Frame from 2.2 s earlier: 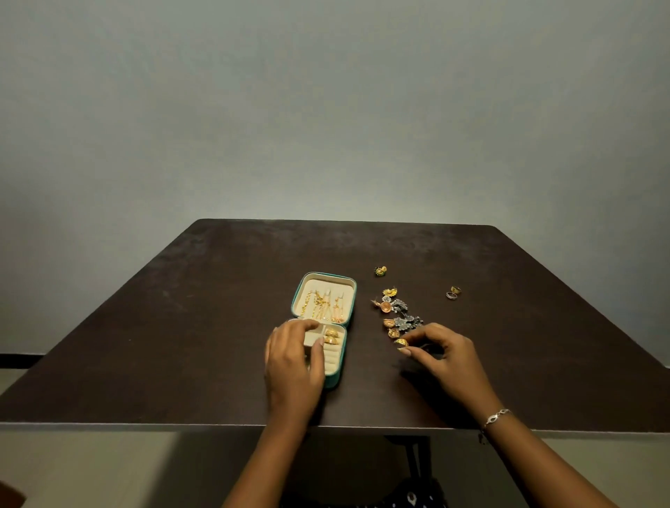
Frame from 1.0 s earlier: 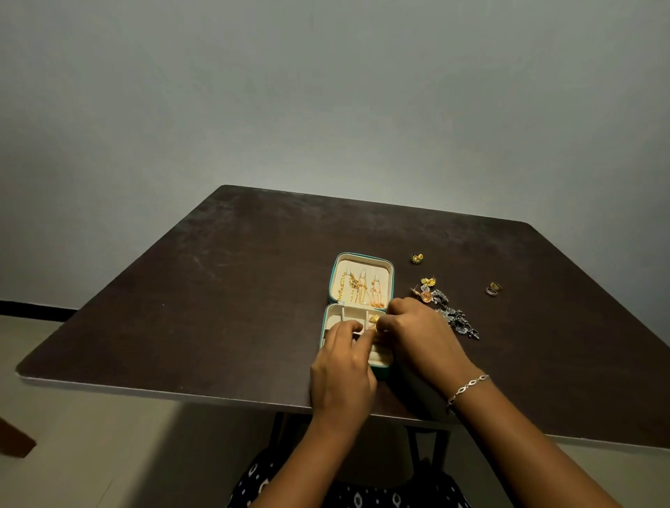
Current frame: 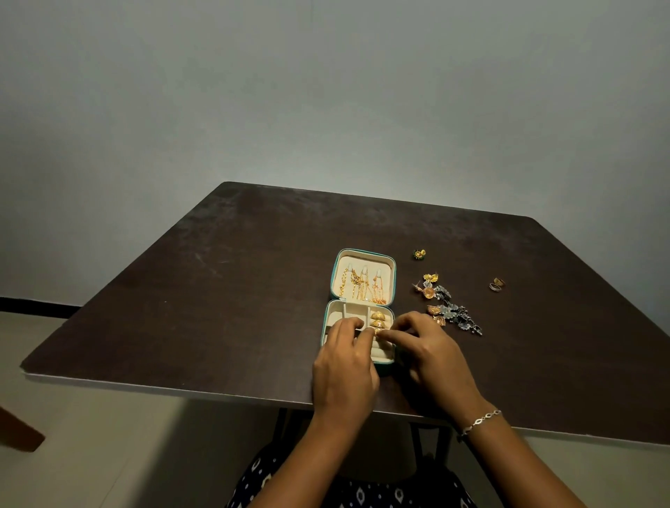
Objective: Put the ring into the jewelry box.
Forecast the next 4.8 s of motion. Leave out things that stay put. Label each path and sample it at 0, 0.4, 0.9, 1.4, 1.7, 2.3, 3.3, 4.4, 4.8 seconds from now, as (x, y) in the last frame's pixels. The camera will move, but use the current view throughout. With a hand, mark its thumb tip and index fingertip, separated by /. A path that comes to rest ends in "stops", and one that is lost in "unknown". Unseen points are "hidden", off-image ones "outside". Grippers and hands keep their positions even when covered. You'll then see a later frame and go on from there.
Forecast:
gold ring: (498, 282) (498, 282) (498, 282) (498, 282) (498, 282) (506, 282) (510, 347) (445, 322) (392, 333)
left hand: (369, 373)/(372, 339) (363, 346)/(373, 326) (429, 354)/(429, 335) (514, 357)/(497, 341) (514, 358)/(496, 341) (513, 351)/(502, 340) (501, 345)/(496, 353) (377, 310)/(379, 310) (355, 340)/(366, 325)
right hand: (397, 354)/(380, 333) (433, 351)/(407, 326) (490, 374)/(472, 352) (519, 337)/(516, 307) (514, 305)/(512, 285) (507, 283)/(507, 286) (512, 351)/(508, 349) (442, 324)/(440, 316) (395, 333)/(391, 326)

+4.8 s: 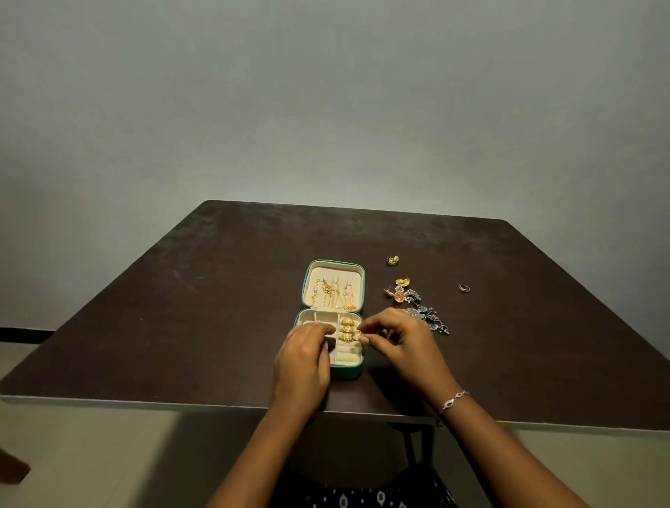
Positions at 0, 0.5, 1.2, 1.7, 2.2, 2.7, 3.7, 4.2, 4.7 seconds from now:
left hand: (323, 346)/(333, 330) (322, 351)/(335, 339) (323, 357)/(337, 340) (324, 359)/(337, 335) (324, 360)/(338, 332) (322, 365)/(335, 333) (319, 348)/(332, 327) (395, 366)/(409, 333) (447, 341)/(457, 325)
right hand: (359, 336)/(356, 329) (350, 339)/(346, 330) (379, 348)/(354, 342) (378, 344)/(354, 318) (372, 350)/(349, 316) (375, 355)/(349, 316) (386, 356)/(363, 311) (455, 350)/(441, 326) (471, 306)/(468, 291)

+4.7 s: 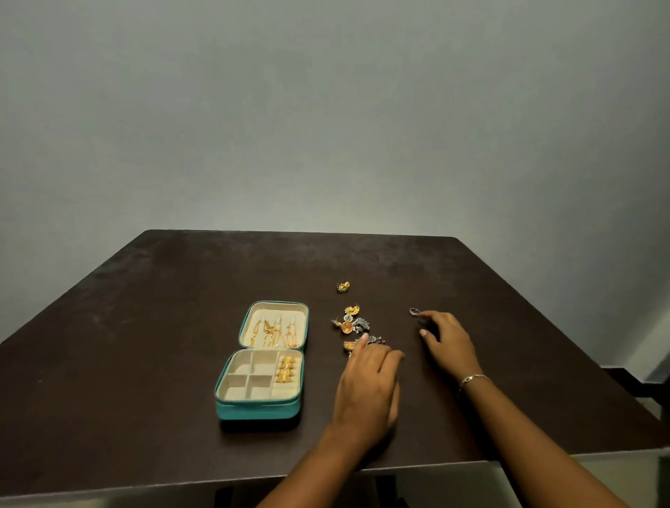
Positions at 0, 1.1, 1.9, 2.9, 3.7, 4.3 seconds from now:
silver ring: (415, 311) (401, 375) (350, 357) (289, 397) (283, 400) (284, 391)
left hand: (393, 375)/(402, 357) (392, 373)/(396, 367) (295, 339)/(304, 324) (250, 371)/(253, 343) (249, 371)/(255, 344) (240, 373)/(253, 345)
right hand: (422, 331)/(419, 314) (400, 377)/(394, 380) (351, 357)/(349, 358) (294, 412)/(291, 397) (307, 409)/(293, 398) (318, 408)/(292, 377)

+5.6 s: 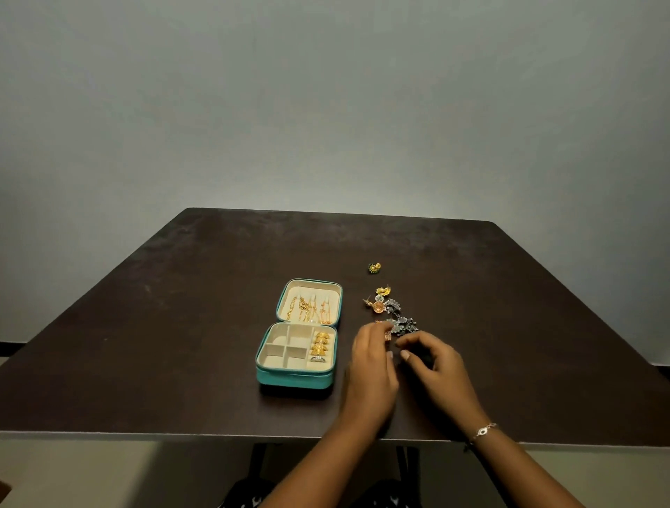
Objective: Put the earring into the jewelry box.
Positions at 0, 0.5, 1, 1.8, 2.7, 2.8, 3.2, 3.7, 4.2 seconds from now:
rose-gold drop earring: (376, 306) (376, 306) (376, 306) hidden (389, 309) (380, 310) (332, 316) (293, 334) hidden
left hand: (388, 348)/(395, 319) (388, 335)/(389, 325) (375, 322)/(381, 312) (372, 314)/(374, 307) (367, 291)/(376, 287) (340, 284)/(350, 280) (278, 303)/(289, 298) (269, 324)/(280, 321) (268, 326)/(278, 322)
right hand: (402, 354)/(392, 346) (409, 350)/(399, 345) (412, 320)/(403, 315) (374, 283)/(366, 279) (397, 294)/(389, 293) (388, 295)/(379, 294) (343, 299)/(334, 298) (304, 318)/(295, 318) (289, 324)/(292, 324)

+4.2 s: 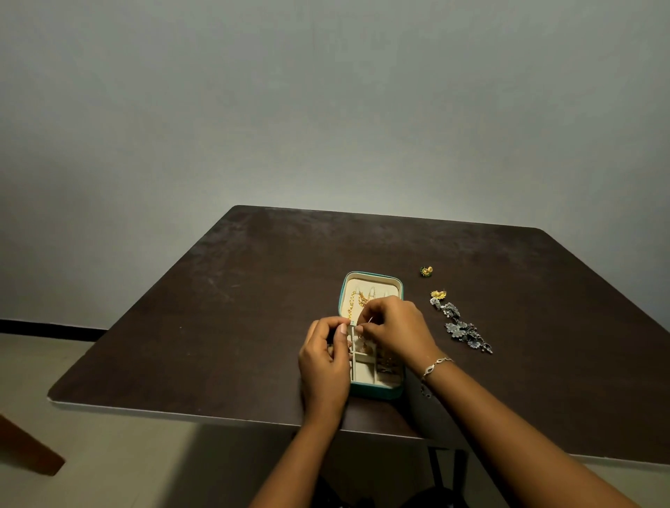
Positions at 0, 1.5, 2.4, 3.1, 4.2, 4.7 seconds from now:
rose-gold drop earring: hidden (369, 315) (370, 331) (368, 339) (360, 342) (366, 339)
left hand: (339, 327)/(350, 323) (345, 310)/(352, 304) (354, 334)/(359, 318) (355, 333)/(358, 317) (353, 331)/(354, 316) (344, 327)/(353, 320)
right hand: (355, 325)/(357, 325) (378, 306)/(378, 305) (380, 327)/(369, 317) (382, 331)/(372, 333) (375, 342)/(359, 340) (390, 329)/(375, 326)

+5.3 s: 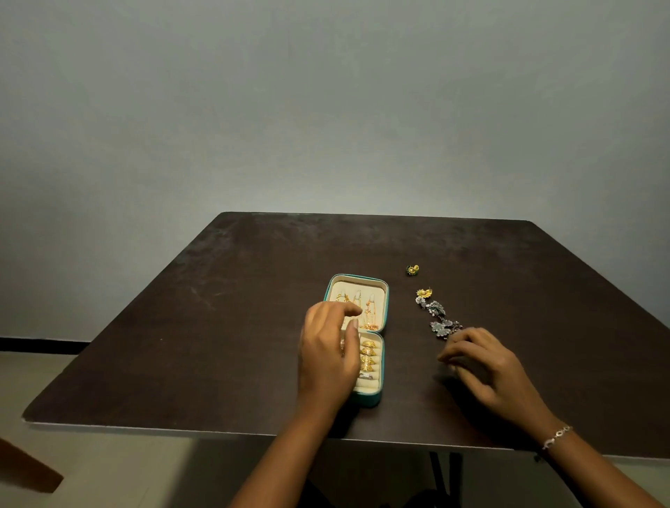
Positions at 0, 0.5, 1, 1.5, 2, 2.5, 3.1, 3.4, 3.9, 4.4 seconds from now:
oxidized silver earring: (442, 329) (442, 329) (442, 329) (451, 320) (465, 332) (444, 324) (443, 324) (444, 321) (441, 322) (444, 330)
oxidized silver earring: (435, 309) (435, 309) (435, 309) (435, 309) (435, 309) (435, 309) (435, 309) (449, 303) (463, 323) (470, 341)
left hand: (351, 317)/(358, 312) (439, 332)/(448, 325) (435, 308)/(427, 310) (447, 314)/(454, 315) (459, 327)/(466, 329) (440, 320)/(440, 318) (441, 322)/(449, 316) (441, 320)/(449, 314) (434, 320)/(447, 312) (447, 329)/(452, 320)
right hand: (451, 361)/(439, 360) (477, 345)/(476, 336) (476, 345)/(475, 336) (476, 335)/(473, 328) (464, 340)/(467, 330) (473, 311)/(464, 310) (444, 306)/(439, 304) (452, 307)/(443, 297) (469, 326)/(454, 313) (481, 338)/(468, 333)

